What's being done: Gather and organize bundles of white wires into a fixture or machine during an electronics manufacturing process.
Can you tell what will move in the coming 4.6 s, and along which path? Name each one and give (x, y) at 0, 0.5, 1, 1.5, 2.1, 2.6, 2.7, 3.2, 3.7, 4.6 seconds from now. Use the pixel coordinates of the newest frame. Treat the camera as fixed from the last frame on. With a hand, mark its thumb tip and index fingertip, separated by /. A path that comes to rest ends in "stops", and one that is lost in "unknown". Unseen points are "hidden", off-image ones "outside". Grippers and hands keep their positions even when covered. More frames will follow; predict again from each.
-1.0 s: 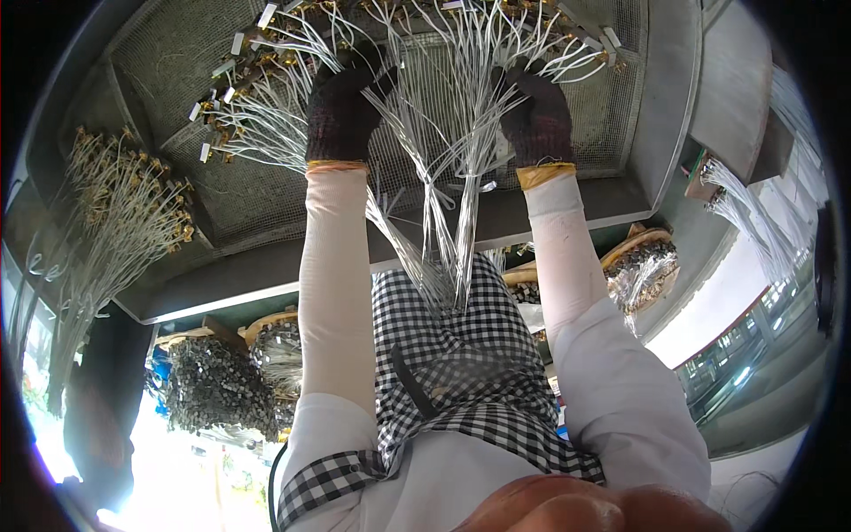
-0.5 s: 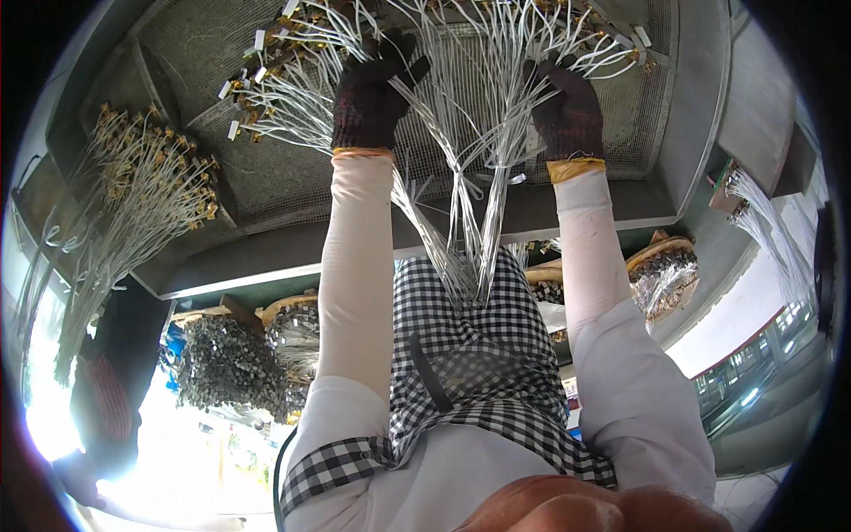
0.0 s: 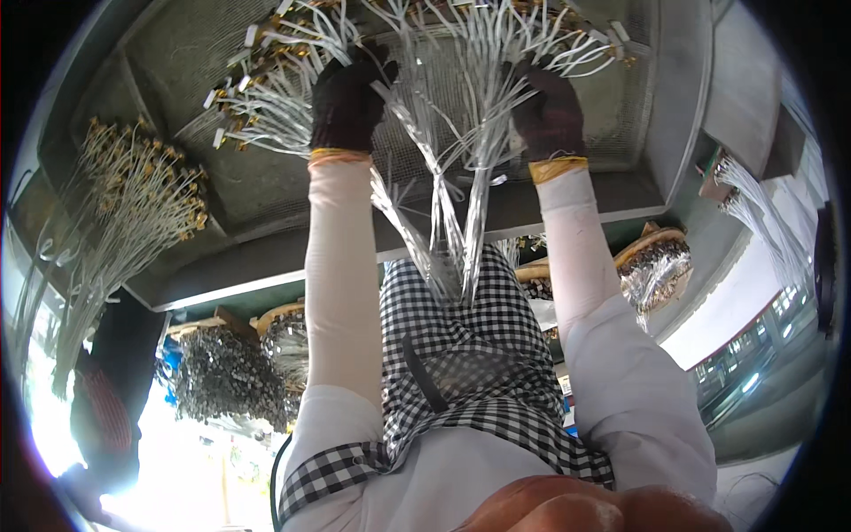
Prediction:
white wire bundle with yellow connectors: (300, 136) (300, 136) (300, 136) (300, 136) (300, 136) (288, 123) (290, 123) (278, 126) (273, 124) (335, 153)
white wire bundle with yellow connectors: (420, 136) (421, 137) (427, 136) (418, 135) (408, 137) (369, 148) (369, 148) (360, 151) (355, 154) (382, 142)
white wire bundle with yellow connectors: (488, 130) (484, 133) (490, 130) (514, 119) (475, 146) (475, 151) (475, 152) (479, 144) (452, 155) (452, 158)
left hand: (368, 71)/(369, 53) (386, 56)/(382, 56) (415, 72)/(368, 44) (387, 85)/(397, 73) (386, 90)/(389, 79) (332, 108)/(341, 99) (320, 105)/(337, 94) (317, 105)/(332, 97) (313, 100)/(324, 85) (369, 188)/(386, 182)
right hand: (530, 71)/(531, 60) (528, 77)/(529, 69) (498, 79)/(506, 65) (436, 107)/(443, 76) (475, 74)/(512, 52) (479, 99)/(515, 76) (477, 100)/(513, 77) (465, 132)/(505, 106) (438, 185)/(437, 174) (409, 267)/(446, 200)

